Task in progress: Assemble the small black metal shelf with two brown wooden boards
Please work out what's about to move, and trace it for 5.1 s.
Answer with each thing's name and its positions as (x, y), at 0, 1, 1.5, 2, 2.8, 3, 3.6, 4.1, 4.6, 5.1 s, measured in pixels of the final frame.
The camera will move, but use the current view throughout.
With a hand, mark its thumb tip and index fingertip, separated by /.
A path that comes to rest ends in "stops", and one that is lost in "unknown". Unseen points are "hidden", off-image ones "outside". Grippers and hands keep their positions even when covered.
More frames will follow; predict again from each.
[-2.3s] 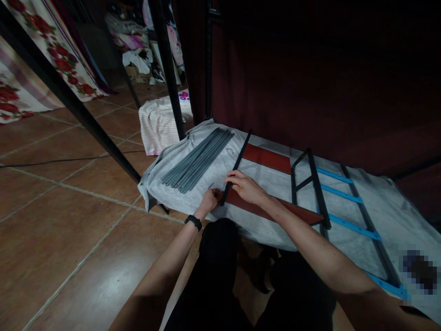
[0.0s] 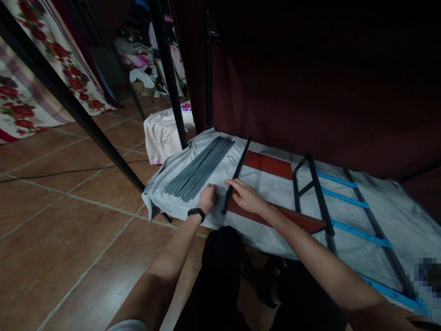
black metal shelf with two brown boards: (271, 192) (259, 190) (256, 190) (262, 193) (270, 191) stops
left hand: (213, 193)/(217, 192) (224, 186)/(222, 187) (226, 187)/(225, 189) stops
right hand: (236, 194)/(222, 184) (234, 196)/(225, 181) (234, 196)/(225, 182) (235, 196)/(224, 182) (235, 196)/(232, 193) stops

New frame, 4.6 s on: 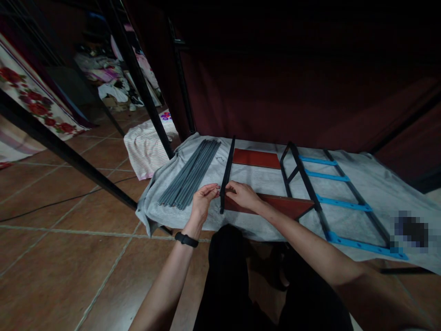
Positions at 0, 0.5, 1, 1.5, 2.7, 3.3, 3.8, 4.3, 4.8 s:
right hand: (228, 193)/(225, 192) (228, 194)/(225, 192) (228, 193)/(225, 192) (228, 194)/(225, 192) (228, 193)/(225, 192) (256, 201)/(250, 193) (322, 198)/(320, 207) (320, 200)/(319, 205) (319, 197)/(318, 207)

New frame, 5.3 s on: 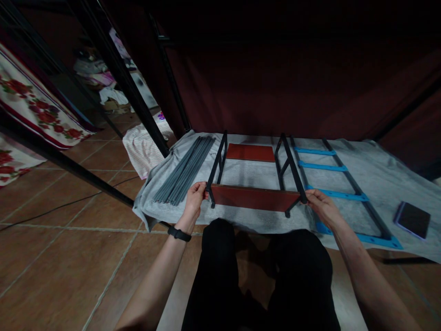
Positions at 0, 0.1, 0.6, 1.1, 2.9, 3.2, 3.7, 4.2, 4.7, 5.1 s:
black metal shelf with two brown boards: (253, 177) (253, 176) (254, 175) (254, 175) (254, 175) (256, 174) (263, 174) stops

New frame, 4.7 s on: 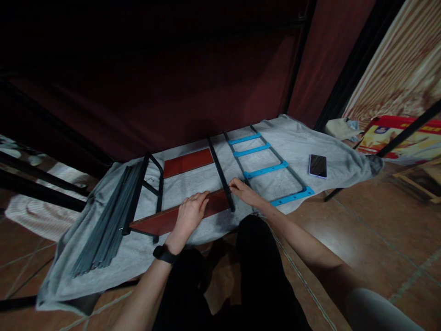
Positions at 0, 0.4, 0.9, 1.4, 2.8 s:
black metal shelf with two brown boards: (185, 190) (185, 191) (183, 190) (181, 193) (172, 199)
left hand: (207, 200)/(210, 193) (207, 200)/(209, 193) (207, 202)/(209, 193) (103, 232)/(113, 235) (116, 231)/(120, 236)

